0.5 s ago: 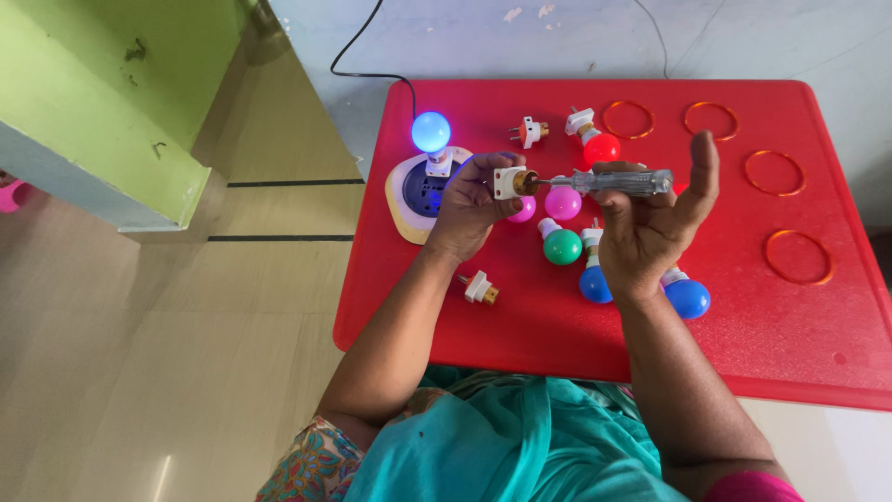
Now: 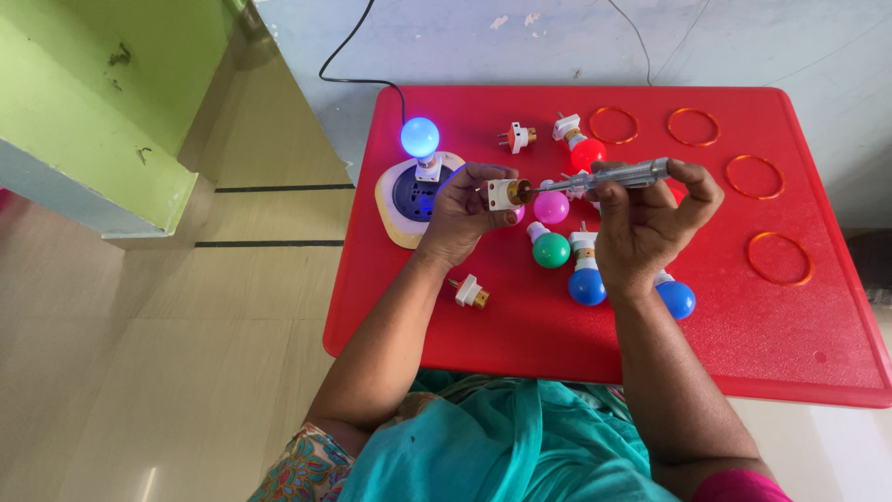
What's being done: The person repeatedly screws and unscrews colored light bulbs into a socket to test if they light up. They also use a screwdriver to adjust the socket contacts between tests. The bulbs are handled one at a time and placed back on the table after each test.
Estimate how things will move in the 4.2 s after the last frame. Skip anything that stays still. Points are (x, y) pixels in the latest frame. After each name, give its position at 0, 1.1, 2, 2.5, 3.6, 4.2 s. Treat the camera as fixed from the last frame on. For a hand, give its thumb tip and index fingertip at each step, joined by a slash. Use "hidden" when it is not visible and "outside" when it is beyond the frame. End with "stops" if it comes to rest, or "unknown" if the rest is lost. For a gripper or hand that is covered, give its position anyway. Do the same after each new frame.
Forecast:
clear-handled tester screwdriver: (604, 179) (607, 180) (618, 184) (586, 195) (583, 180) (585, 192)
right hand: (610, 182)/(667, 172) (621, 179)/(681, 178) (636, 188)/(705, 183) (585, 199)/(650, 198) (583, 191)/(645, 184) (600, 195)/(659, 197)

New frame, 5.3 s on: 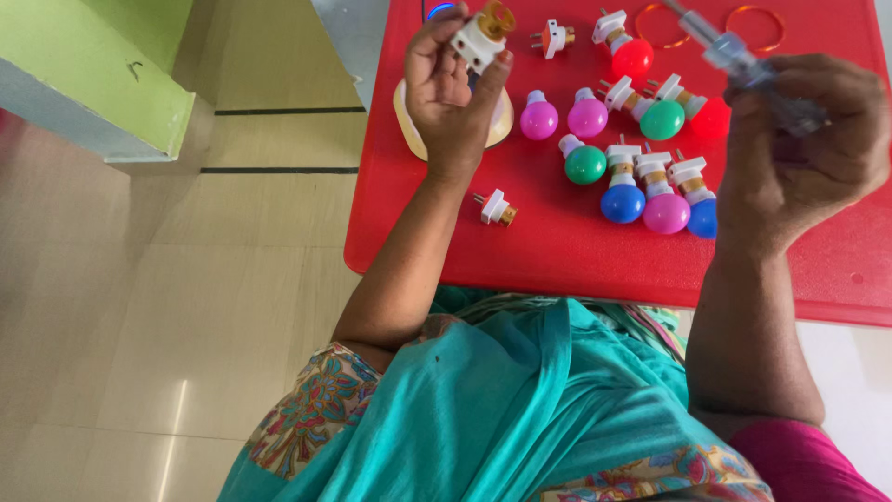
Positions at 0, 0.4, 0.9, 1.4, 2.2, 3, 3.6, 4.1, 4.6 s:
white and orange plug-in bulb holder: (481, 39) (456, 81) (519, 103) (538, 112) (558, 116) (562, 118) (561, 118) (556, 114) (555, 154)
clear-handled tester screwdriver: (739, 63) (546, 186) stops
green light bulb: (584, 162) (584, 162) (580, 151) (630, 114) (629, 116) (623, 122) (620, 125) (614, 123) (590, 174)
left hand: (503, 68)/(461, 29) (456, 96)/(447, 67) (521, 128)/(510, 81) (538, 137)/(535, 86) (551, 139)/(553, 84) (553, 139)/(561, 84) (547, 138)/(559, 85) (545, 138)/(553, 85) (521, 139)/(534, 107)
right hand: (745, 95)/(792, 81) (551, 203)/(563, 207) (569, 167)/(590, 130) (632, 150)/(643, 89) (636, 148)/(650, 91) (632, 149)/(645, 100) (627, 151)/(639, 95) (624, 151)/(638, 92) (591, 196)/(582, 157)

